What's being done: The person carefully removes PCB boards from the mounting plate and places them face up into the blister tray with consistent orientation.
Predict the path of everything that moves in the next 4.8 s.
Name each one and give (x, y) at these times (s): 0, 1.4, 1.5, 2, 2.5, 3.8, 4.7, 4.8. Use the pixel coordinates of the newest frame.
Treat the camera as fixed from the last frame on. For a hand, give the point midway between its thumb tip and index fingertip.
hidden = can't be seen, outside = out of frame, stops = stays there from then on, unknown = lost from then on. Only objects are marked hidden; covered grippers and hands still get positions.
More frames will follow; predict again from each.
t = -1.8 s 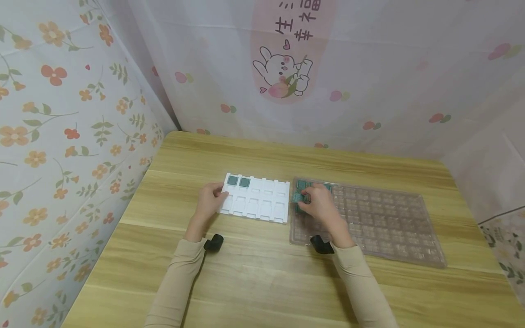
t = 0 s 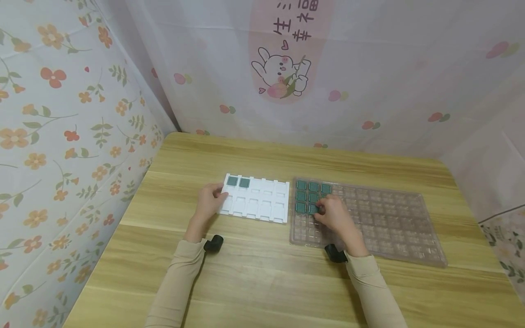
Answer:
right hand: (320, 212) (318, 209) (317, 209) (314, 203) (306, 197) (280, 183) (263, 181) (261, 181)

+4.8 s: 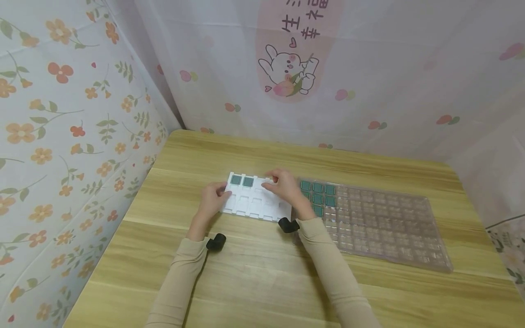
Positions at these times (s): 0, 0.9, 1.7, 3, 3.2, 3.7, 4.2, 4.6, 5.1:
small green square PCB: (248, 181) (248, 181) (248, 182) (251, 181) (253, 180) (256, 181) (259, 182) (262, 183) (267, 184)
right hand: (266, 180) (253, 181) (251, 182) (254, 181) (256, 181) (259, 182) (262, 183) (265, 184) (270, 186)

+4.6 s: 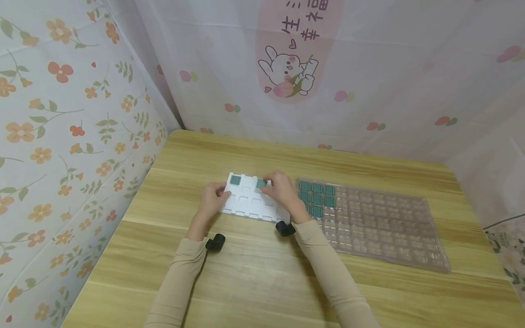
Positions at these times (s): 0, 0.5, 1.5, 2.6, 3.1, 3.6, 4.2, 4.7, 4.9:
small green square PCB: (262, 183) (266, 185) (279, 190) (297, 196) (306, 199) (317, 203) (327, 210) stops
right hand: (265, 184) (269, 186) (282, 191) (300, 197) (310, 200) (322, 205) (333, 212) stops

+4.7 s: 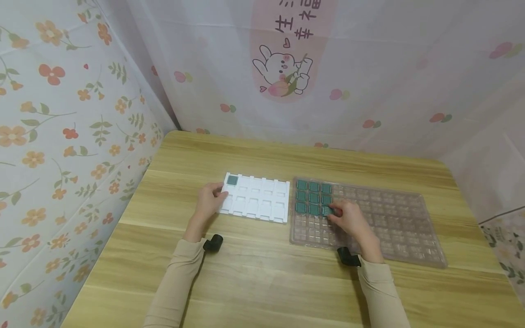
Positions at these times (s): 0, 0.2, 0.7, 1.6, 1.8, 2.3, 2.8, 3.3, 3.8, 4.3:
right hand: (333, 212) (333, 212) (331, 212) (316, 204) (312, 202) (303, 198) (294, 194) (282, 190) (271, 187) (265, 184)

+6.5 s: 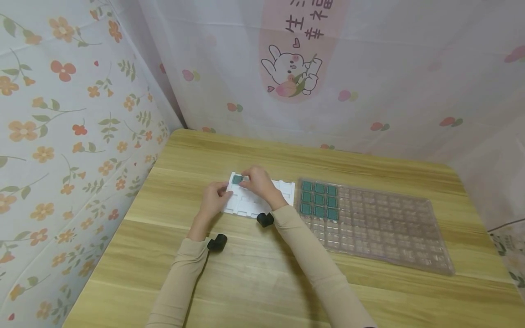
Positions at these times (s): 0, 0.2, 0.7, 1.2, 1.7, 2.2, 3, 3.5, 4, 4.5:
small green square PCB: (238, 179) (237, 179) (238, 179) (238, 179) (238, 180) (238, 178) (243, 177) (248, 179) (250, 182) (256, 185)
right hand: (243, 179) (241, 179) (241, 179) (240, 180) (240, 180) (240, 179) (246, 178) (250, 181) (253, 183) (258, 186)

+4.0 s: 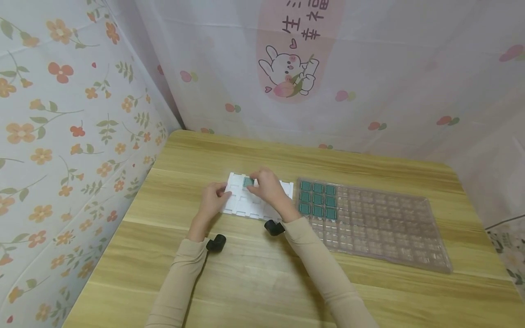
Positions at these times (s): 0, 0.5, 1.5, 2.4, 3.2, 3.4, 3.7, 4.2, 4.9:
small green square PCB: (249, 182) (254, 185) (274, 190) (295, 194) (312, 209) (315, 214) (317, 219) stops
right hand: (251, 183) (257, 186) (277, 192) (298, 197) (315, 211) (318, 215) (321, 221) stops

